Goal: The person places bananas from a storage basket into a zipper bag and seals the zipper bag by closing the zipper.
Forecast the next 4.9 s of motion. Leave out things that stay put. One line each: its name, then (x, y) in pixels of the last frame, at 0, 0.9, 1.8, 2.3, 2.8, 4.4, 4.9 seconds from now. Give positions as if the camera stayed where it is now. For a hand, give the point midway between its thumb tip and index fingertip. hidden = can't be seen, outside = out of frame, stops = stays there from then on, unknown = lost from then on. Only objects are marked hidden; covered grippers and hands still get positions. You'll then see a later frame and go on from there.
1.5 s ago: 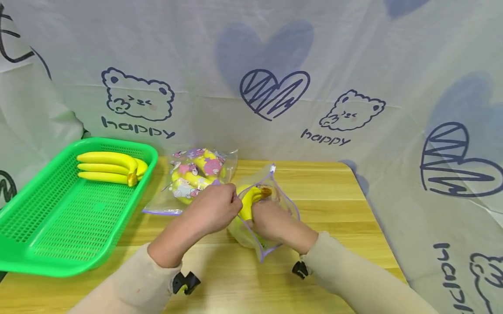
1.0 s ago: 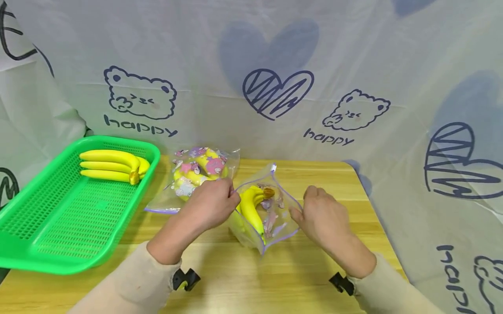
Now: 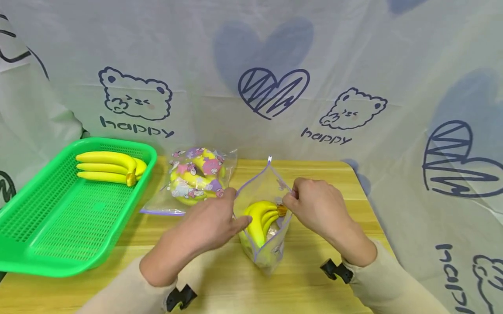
clear zipper bag with purple zip: (265, 218) (257, 222) stops
yellow banana bunch: (260, 222) (251, 223) stops
left hand: (240, 203) (215, 189) (209, 181) (170, 169) (131, 162) unknown

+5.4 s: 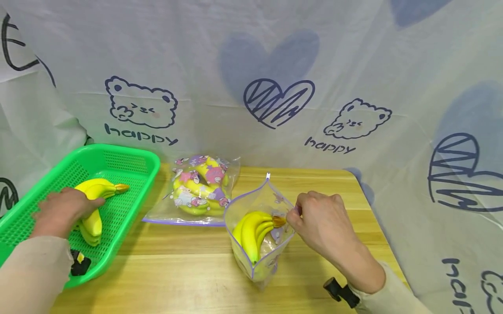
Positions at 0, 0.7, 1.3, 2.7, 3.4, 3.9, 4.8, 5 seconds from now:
clear zipper bag with purple zip: (259, 232) (258, 234) (256, 233) (250, 250) (257, 245) (256, 231) (263, 250) (261, 248)
yellow banana bunch: (254, 232) (254, 232) (254, 232) (254, 232) (254, 232) (254, 232) (246, 264) (244, 263)
yellow banana bunch: (94, 205) (92, 192) (135, 174) (236, 240) (254, 238) (262, 233) (270, 253) (266, 250)
left hand: (92, 194) (95, 186) (128, 172) (246, 204) (253, 193) (216, 208) (244, 211) (237, 210)
right hand: (296, 213) (297, 214) (295, 210) (269, 219) (272, 211) (285, 208) (269, 216) (278, 219)

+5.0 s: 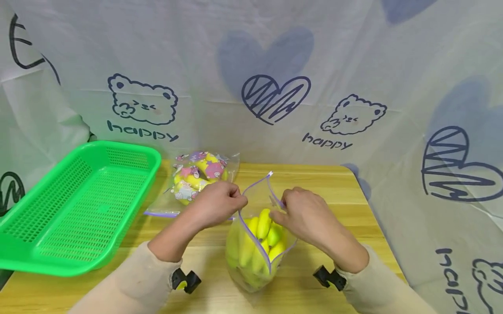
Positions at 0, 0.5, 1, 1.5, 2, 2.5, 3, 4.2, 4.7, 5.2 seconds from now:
clear zipper bag with purple zip: (259, 238) (264, 232) (264, 230) (264, 227) (273, 218) (268, 222) (256, 232) (246, 224) stops
yellow banana bunch: (241, 250) (247, 248) (246, 242) (246, 242) (264, 235) (263, 242) (252, 256) (240, 244) stops
yellow banana bunch: (263, 240) (273, 232) (271, 230) (271, 230) (280, 214) (276, 215) (262, 226) (251, 224) (250, 224) (246, 227)
left hand: (235, 202) (246, 211) (249, 169) (245, 173) (232, 183) (214, 213) (200, 214) (194, 197) (193, 197) (189, 200)
right hand: (275, 210) (270, 193) (273, 195) (288, 238) (316, 220) (321, 191) (307, 197) (204, 194) (199, 197) (210, 196)

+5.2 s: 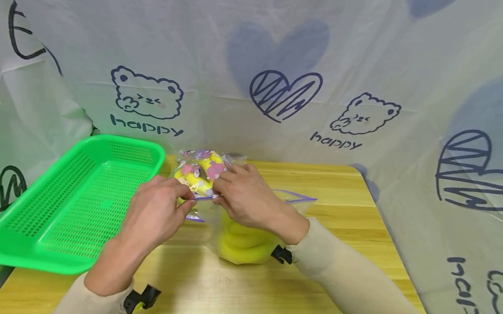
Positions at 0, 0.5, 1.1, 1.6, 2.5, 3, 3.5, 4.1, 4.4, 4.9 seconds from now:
clear zipper bag with purple zip: (251, 227) (252, 227) (247, 226) (246, 226) (246, 225) (247, 225) (259, 231) (272, 206) (280, 172) (275, 192)
yellow banana bunch: (245, 249) (246, 249) (243, 248) (243, 247) (243, 246) (243, 247) (254, 251) (269, 230) (274, 184) (273, 186)
yellow banana bunch: (253, 229) (253, 230) (251, 221) (251, 220) (253, 219) (254, 219) (266, 225) (277, 199) (284, 167) (279, 202)
left hand: (194, 200) (200, 197) (192, 196) (192, 197) (190, 197) (190, 197) (200, 209) (220, 174) (232, 160) (226, 215)
right hand: (216, 197) (220, 196) (247, 193) (252, 194) (270, 192) (293, 192) (312, 201) (317, 171) (324, 156) (312, 213)

